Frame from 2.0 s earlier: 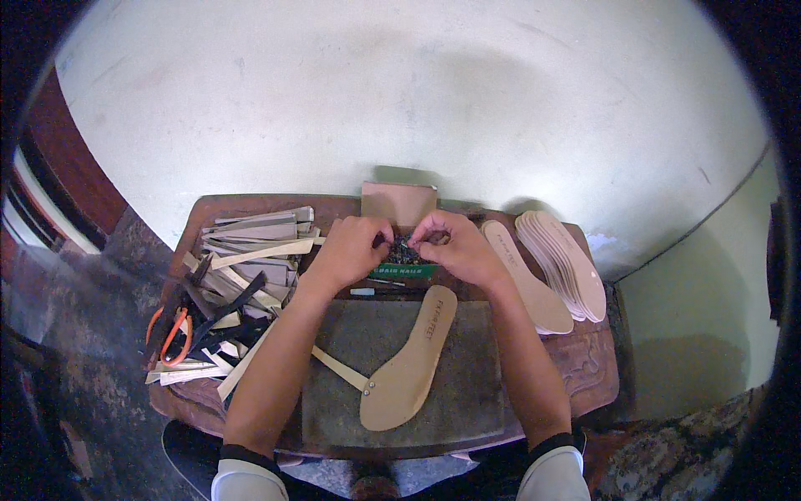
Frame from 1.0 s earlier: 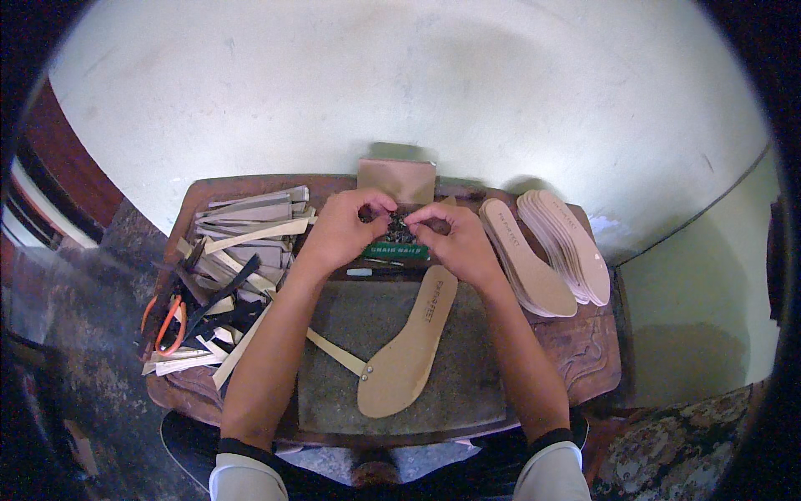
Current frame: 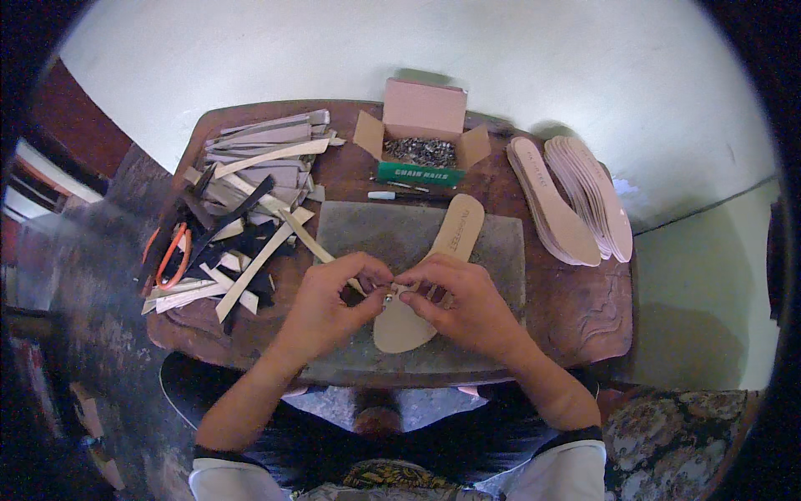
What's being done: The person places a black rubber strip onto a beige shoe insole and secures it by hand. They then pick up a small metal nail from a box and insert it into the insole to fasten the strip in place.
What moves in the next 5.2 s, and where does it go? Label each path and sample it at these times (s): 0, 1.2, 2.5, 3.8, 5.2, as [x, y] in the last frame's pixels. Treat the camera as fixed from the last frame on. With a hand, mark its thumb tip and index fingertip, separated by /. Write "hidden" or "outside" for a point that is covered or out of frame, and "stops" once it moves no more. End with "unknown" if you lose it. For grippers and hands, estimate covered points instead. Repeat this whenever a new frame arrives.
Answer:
beige shoe insole: [441, 254] [441, 254] [421, 245] [436, 247] [413, 256]
black strip with beige backing: [318, 250] [348, 245] [402, 326] [390, 295] [394, 286]
left hand: [382, 296]/[385, 278] [366, 273]/[358, 252] [397, 322]/[360, 292] [382, 280]/[364, 246] [392, 295]/[394, 290]
right hand: [408, 300]/[405, 285] [467, 319]/[470, 300] [449, 319]/[450, 314] [423, 319]/[420, 278] [428, 339]/[425, 312]

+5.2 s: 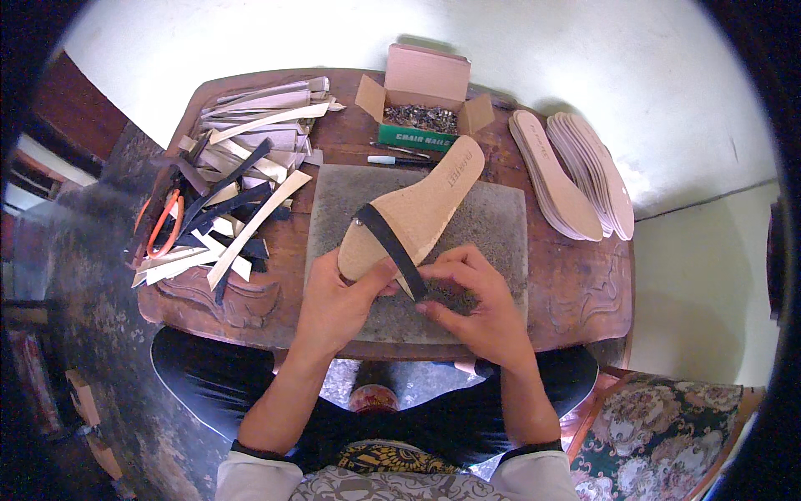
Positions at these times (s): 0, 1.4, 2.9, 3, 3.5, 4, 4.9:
beige shoe insole: [419, 210] [405, 213] [402, 187] [404, 188] [416, 192] stops
black strip with beige backing: [396, 250] [378, 246] [353, 265] [355, 264] [357, 274] stops
left hand: [394, 260]/[395, 256] [374, 266]/[374, 249] [368, 273]/[368, 252] [370, 272]/[370, 251] [376, 276]/[373, 255] stops
right hand: [430, 309]/[428, 279] [473, 291]/[473, 277] [415, 279]/[413, 264] [415, 280]/[413, 267] [409, 282]/[405, 269] [409, 277]/[406, 268] [408, 271]/[410, 254]

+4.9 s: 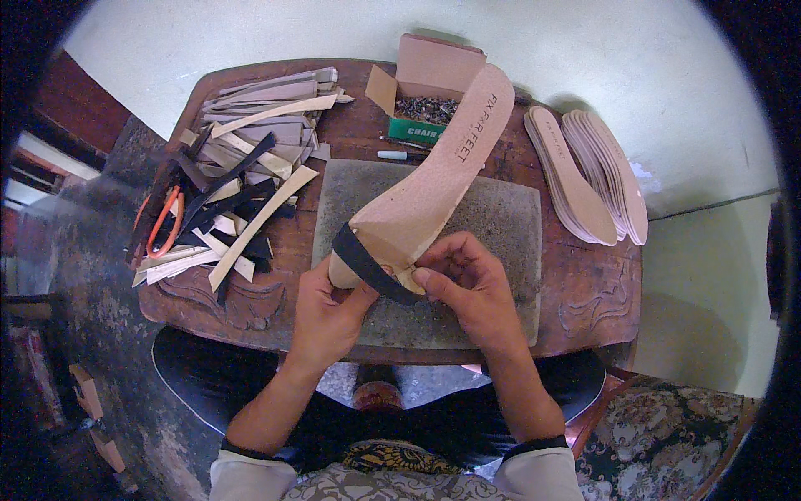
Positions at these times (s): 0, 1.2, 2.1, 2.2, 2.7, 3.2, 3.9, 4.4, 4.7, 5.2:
beige shoe insole: [429, 188] [446, 195] [451, 199] [454, 200] [458, 204] [463, 209] [444, 194] [456, 204] [458, 205] [463, 208]
left hand: [385, 275]/[384, 255] [387, 283]/[391, 267] [384, 285]/[390, 267] [386, 284]/[392, 265] [385, 284]/[389, 260] [383, 283]/[389, 259] [388, 282]/[391, 262] [390, 284]/[391, 264] [392, 284]/[393, 269] [389, 283]/[391, 262]

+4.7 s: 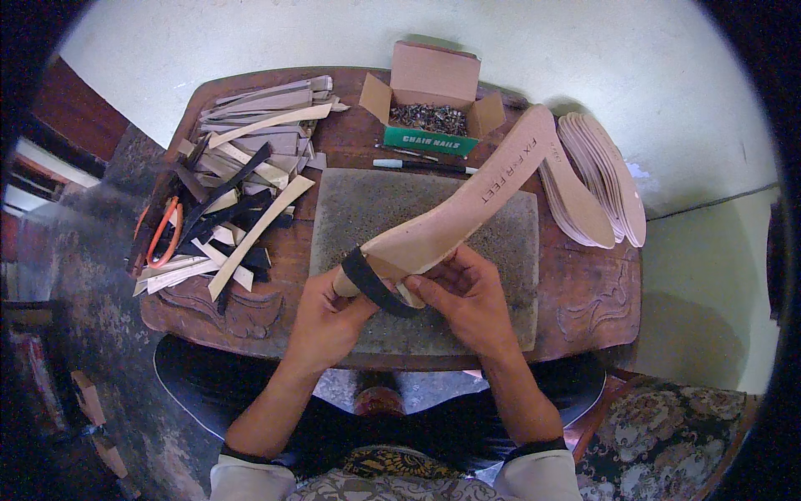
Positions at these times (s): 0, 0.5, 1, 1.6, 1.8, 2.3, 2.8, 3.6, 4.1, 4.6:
beige shoe insole: [453, 212] [459, 215] [459, 214] [461, 217] [460, 217] [437, 211] [428, 216] [425, 220] [408, 219] [420, 220]
black strip with beige backing: [374, 288] [377, 283] [373, 288] [372, 289] [371, 286] [371, 270] [369, 270] [388, 247] [367, 265] [379, 263]
left hand: [389, 292]/[390, 277] [386, 290]/[388, 270] [392, 292]/[394, 271] [391, 293]/[393, 272] [389, 291]/[392, 270] [387, 284]/[381, 256] [391, 285]/[381, 253] [389, 291]/[388, 260] [388, 294]/[364, 243] [393, 287]/[384, 257]
right hand: [411, 282]/[414, 255] [410, 282]/[414, 250] [409, 283]/[412, 248] [407, 284]/[411, 250] [406, 284]/[410, 252] [408, 281]/[404, 255] [403, 284]/[398, 266] [398, 307]/[407, 286] [474, 270]/[480, 249] [481, 303]/[477, 286]

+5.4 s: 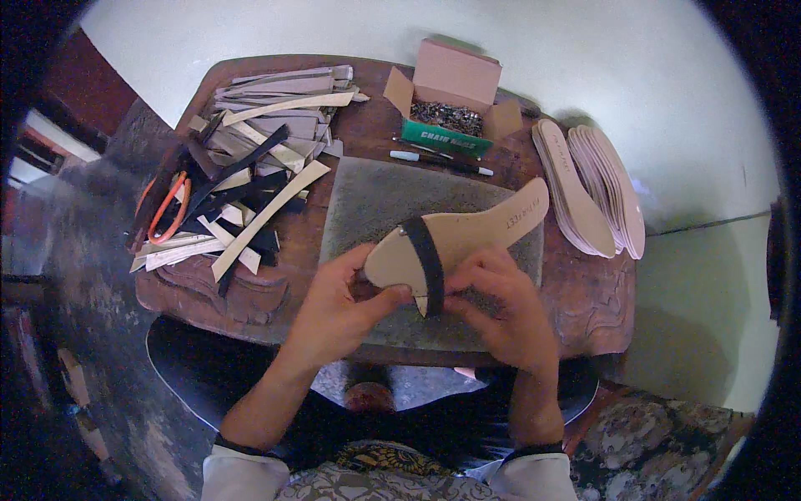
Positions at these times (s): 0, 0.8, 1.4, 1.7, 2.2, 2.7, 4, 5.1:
left hand: [411, 296]/[406, 257] [406, 287]/[408, 266] [389, 278]/[384, 254] [395, 283]/[387, 250] stops
right hand: [452, 308]/[453, 291] [439, 300]/[434, 286] [433, 289]/[423, 280] [437, 288]/[428, 279] [433, 297]/[426, 286] [434, 297]/[429, 286] [432, 291]/[421, 280] [429, 292]/[422, 269]

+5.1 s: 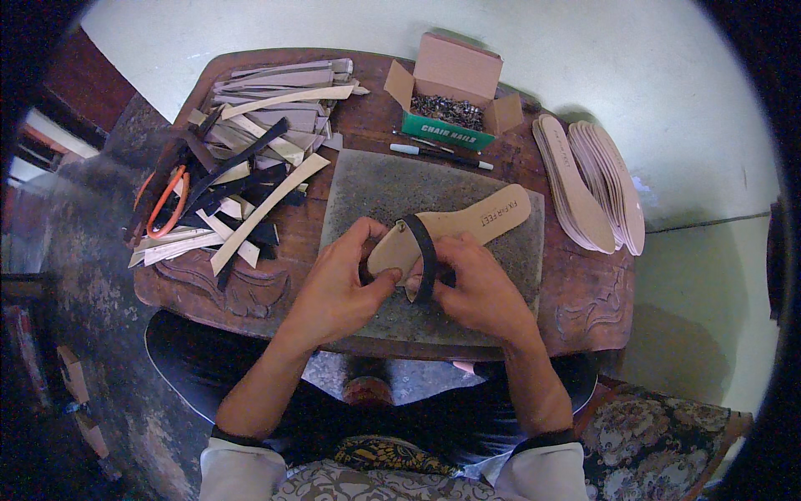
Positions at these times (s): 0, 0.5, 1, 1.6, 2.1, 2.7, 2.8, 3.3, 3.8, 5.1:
beige shoe insole: [449, 228] [453, 227] [454, 238] [452, 239] [454, 238] [454, 239] [454, 239] [449, 226] [476, 196] [487, 214]
black strip with beige backing: [428, 254] [435, 255] [435, 271] [433, 270] [432, 270] [432, 272] [432, 272] [418, 268] [394, 294] [383, 291]
left hand: [396, 276]/[390, 245] [402, 274]/[395, 243] [403, 304]/[402, 302] [400, 301]/[399, 296] [408, 294]/[403, 298] [407, 292]/[407, 295] [407, 292]/[407, 293] [405, 286]/[406, 280] [422, 288]/[417, 261] [415, 281]/[408, 265]
right hand: [428, 285]/[421, 262] [438, 288]/[426, 265] [440, 305]/[434, 288] [436, 307]/[435, 294] [433, 306]/[434, 291] [433, 302]/[432, 285] [432, 303]/[431, 284] [438, 297]/[454, 270] [440, 287]/[459, 256] [431, 283]/[448, 250]

